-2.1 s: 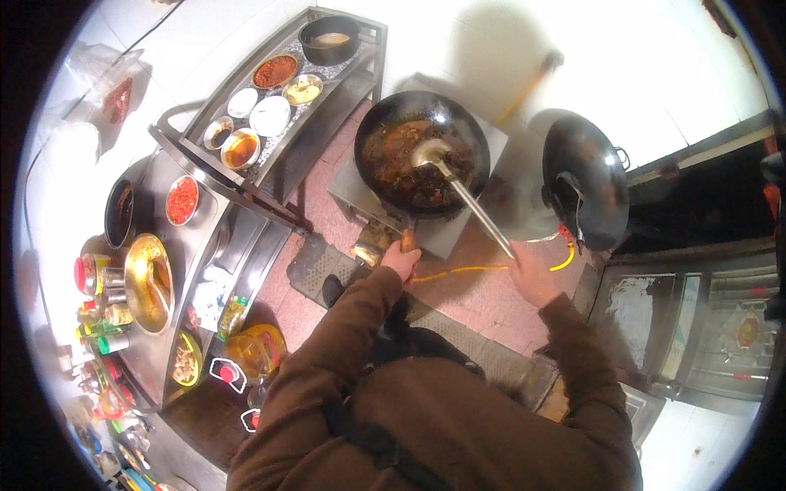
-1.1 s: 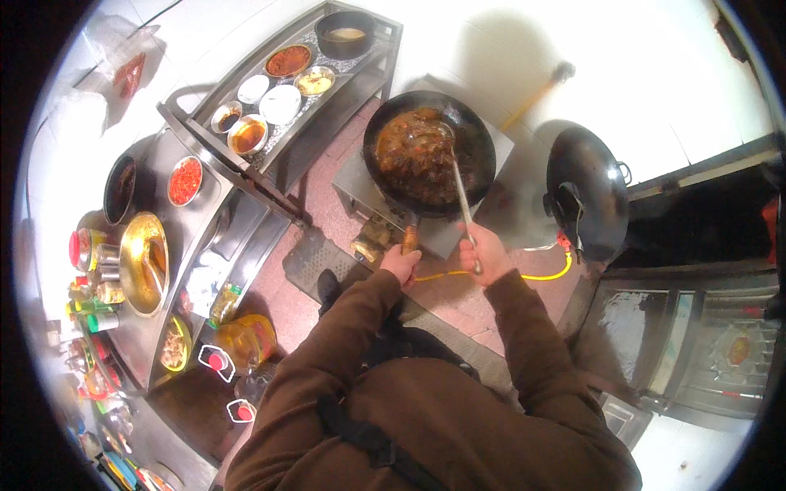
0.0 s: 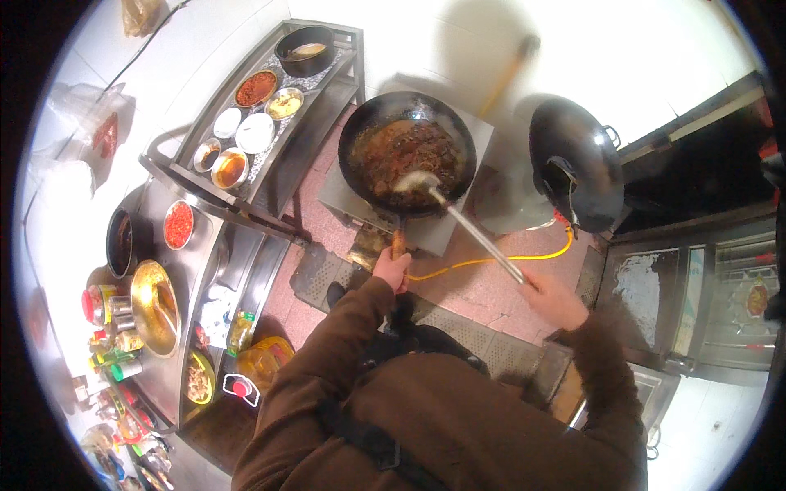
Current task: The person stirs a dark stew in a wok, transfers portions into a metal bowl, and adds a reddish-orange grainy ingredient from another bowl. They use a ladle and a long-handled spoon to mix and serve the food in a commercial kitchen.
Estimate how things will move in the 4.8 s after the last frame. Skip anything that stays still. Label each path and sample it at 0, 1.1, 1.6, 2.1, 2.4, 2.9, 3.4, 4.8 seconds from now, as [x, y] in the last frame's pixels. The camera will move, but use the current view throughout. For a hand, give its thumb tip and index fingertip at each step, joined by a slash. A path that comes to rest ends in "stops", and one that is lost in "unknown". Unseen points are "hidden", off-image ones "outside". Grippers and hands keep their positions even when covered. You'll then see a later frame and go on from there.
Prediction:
long-handled metal ladle: [457, 215] [465, 176] [447, 163] [405, 188] [447, 190] [435, 214] [454, 196] [445, 177]
right hand: [520, 286]/[520, 276] [473, 221]/[472, 224] [471, 208]/[467, 216] [457, 239]/[456, 225] [512, 250]/[509, 230] [482, 278]/[481, 272] [489, 252]/[491, 243] [478, 240]/[477, 251]

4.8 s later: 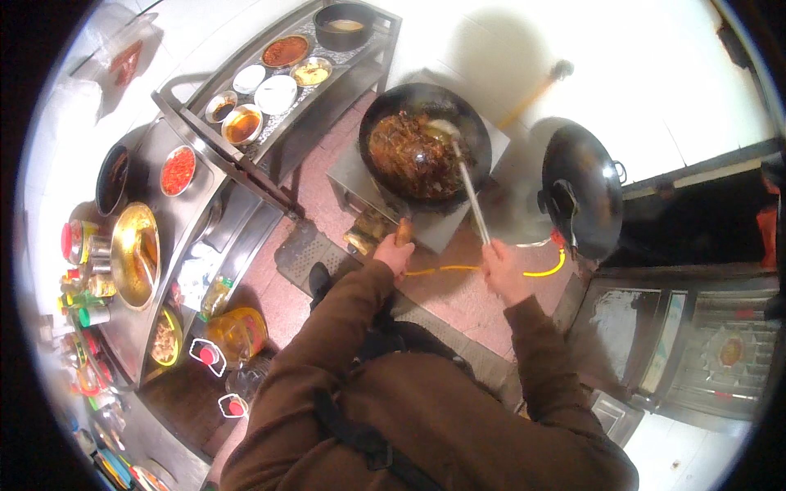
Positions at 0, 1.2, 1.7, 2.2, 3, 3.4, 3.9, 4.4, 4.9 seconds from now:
long-handled metal ladle: [464, 176] [449, 188] [452, 223] [475, 177] [491, 189] [472, 186] [454, 183] [429, 150] [470, 184]
right hand: [485, 242]/[481, 253] [491, 246]/[495, 235] [483, 291]/[483, 285] [493, 256]/[502, 239] [526, 265]/[520, 256] [495, 246]/[491, 247] [466, 216]/[453, 221] [449, 199]/[442, 202] [516, 249]/[521, 239]

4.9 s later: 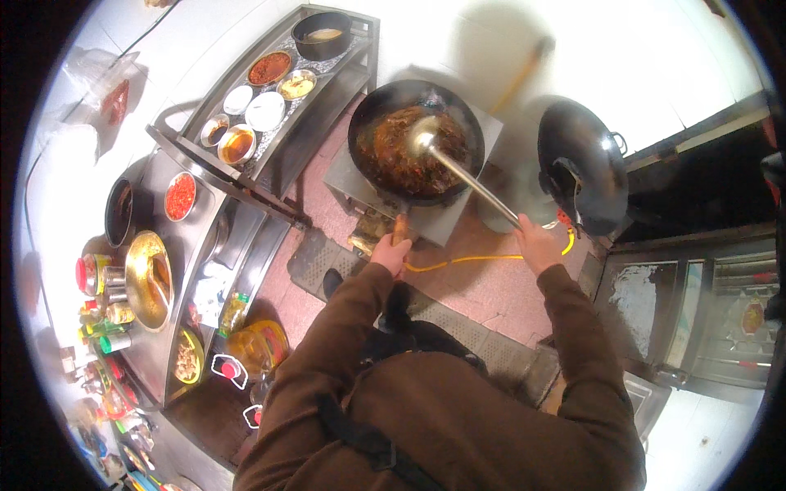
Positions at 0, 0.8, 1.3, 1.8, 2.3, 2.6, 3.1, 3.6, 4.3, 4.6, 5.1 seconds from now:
long-handled metal ladle: [463, 173] [448, 161] [432, 185] stops
left hand: [410, 240]/[406, 242] [358, 294]/[361, 297] [285, 325]/[278, 323] [336, 336]/[338, 330] [385, 401]/[387, 391] [421, 445]/[425, 437] [386, 400]/[386, 391] [390, 430]/[394, 422] [312, 361]/[315, 360] [293, 356]/[294, 355] [294, 388]/[290, 384]
right hand: [518, 233]/[521, 222] [460, 224]/[459, 227] [448, 332]/[448, 338] [409, 436]/[409, 435] [385, 468]/[381, 466] [365, 488]/[360, 487] [366, 473]/[364, 472] [362, 475]/[361, 475] [412, 440]/[413, 439] [432, 409]/[430, 410] [448, 309]/[447, 309]

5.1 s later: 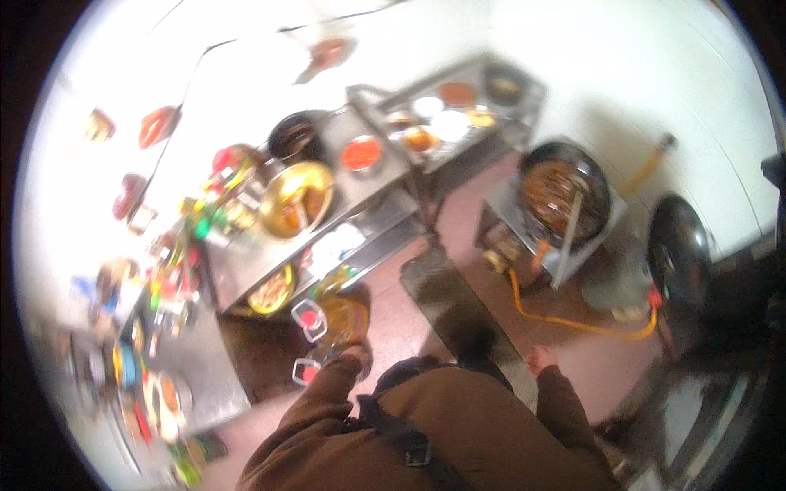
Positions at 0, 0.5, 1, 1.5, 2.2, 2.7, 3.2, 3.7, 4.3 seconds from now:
long-handled metal ladle: [572, 223] [569, 235] [587, 209] [592, 219] [583, 232] [594, 209] [589, 216] [569, 193] [585, 243]
left hand: [365, 361]/[362, 357] [415, 343]/[416, 337] [366, 386]/[364, 387] [367, 352]/[367, 352] [472, 302]/[473, 303] [541, 267]/[537, 266] [539, 270]/[535, 268] [540, 270]/[535, 270] [545, 265]/[541, 263]
right hand: [538, 346]/[535, 347] [569, 261]/[560, 267] [591, 245]/[589, 246] [588, 256]/[587, 260] [573, 256]/[569, 263] [594, 254]/[592, 261] [588, 259]/[585, 266] [575, 243]/[577, 245] [598, 322]/[598, 312]

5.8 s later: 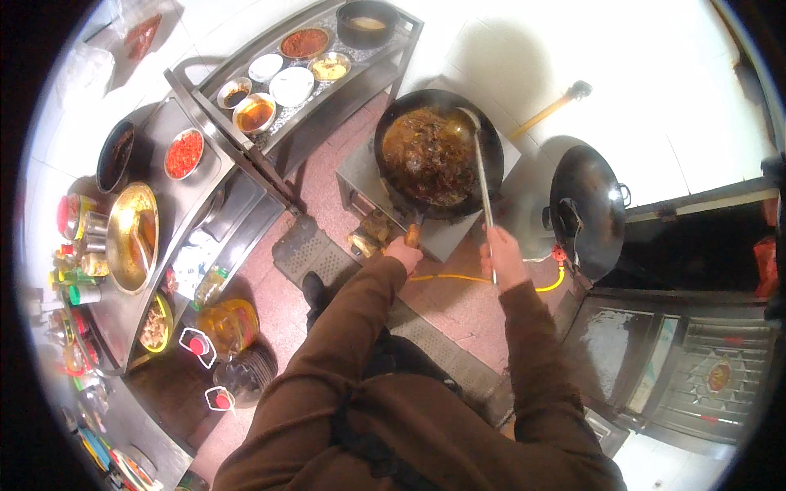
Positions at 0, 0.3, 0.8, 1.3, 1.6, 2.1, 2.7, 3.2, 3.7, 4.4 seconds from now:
long-handled metal ladle: [483, 182] [448, 169] [485, 219] [495, 190] [471, 198] [434, 170] [495, 219] [471, 229] [488, 198] [483, 169]
left hand: [420, 254]/[413, 250] [419, 254]/[411, 249] [422, 249]/[413, 248] [410, 258]/[407, 269] [409, 258]/[408, 267] [406, 257]/[406, 267] [406, 257]/[405, 264] [405, 257]/[403, 264] [407, 259]/[406, 265] [411, 261]/[410, 266]
right hand: [491, 227]/[483, 237] [460, 214]/[459, 216] [517, 293]/[519, 283] [488, 235]/[483, 241] [483, 243]/[474, 249] [451, 222]/[450, 223] [523, 297]/[521, 283] [502, 295]/[502, 289] [497, 260]/[494, 263] [483, 206]/[474, 212]

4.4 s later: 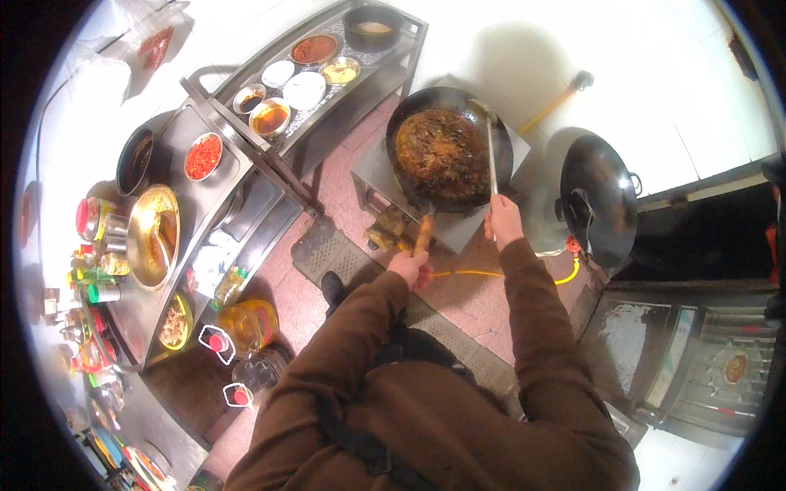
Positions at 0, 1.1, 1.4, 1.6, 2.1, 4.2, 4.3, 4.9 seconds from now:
long-handled metal ladle: [491, 160] [485, 179] [482, 192] [493, 204] [496, 215] [478, 194] [478, 194] [496, 169]
large golden metal bowl with spoon: [152, 236] [152, 236] [152, 236] [152, 236] [152, 236] [169, 242] [171, 237] [271, 145]
left hand: [425, 252]/[425, 258] [421, 251]/[421, 257] [420, 250]/[423, 257] [401, 259]/[408, 267] [375, 253]/[377, 257] [179, 289]/[187, 282] [180, 286]/[189, 279] [247, 206]/[267, 202]
right hand: [493, 195]/[485, 202] [498, 241]/[494, 247] [498, 250]/[495, 256] [506, 279]/[501, 281] [492, 304]/[490, 293] [481, 265]/[488, 256] [480, 265]/[488, 257] [497, 231]/[508, 228]

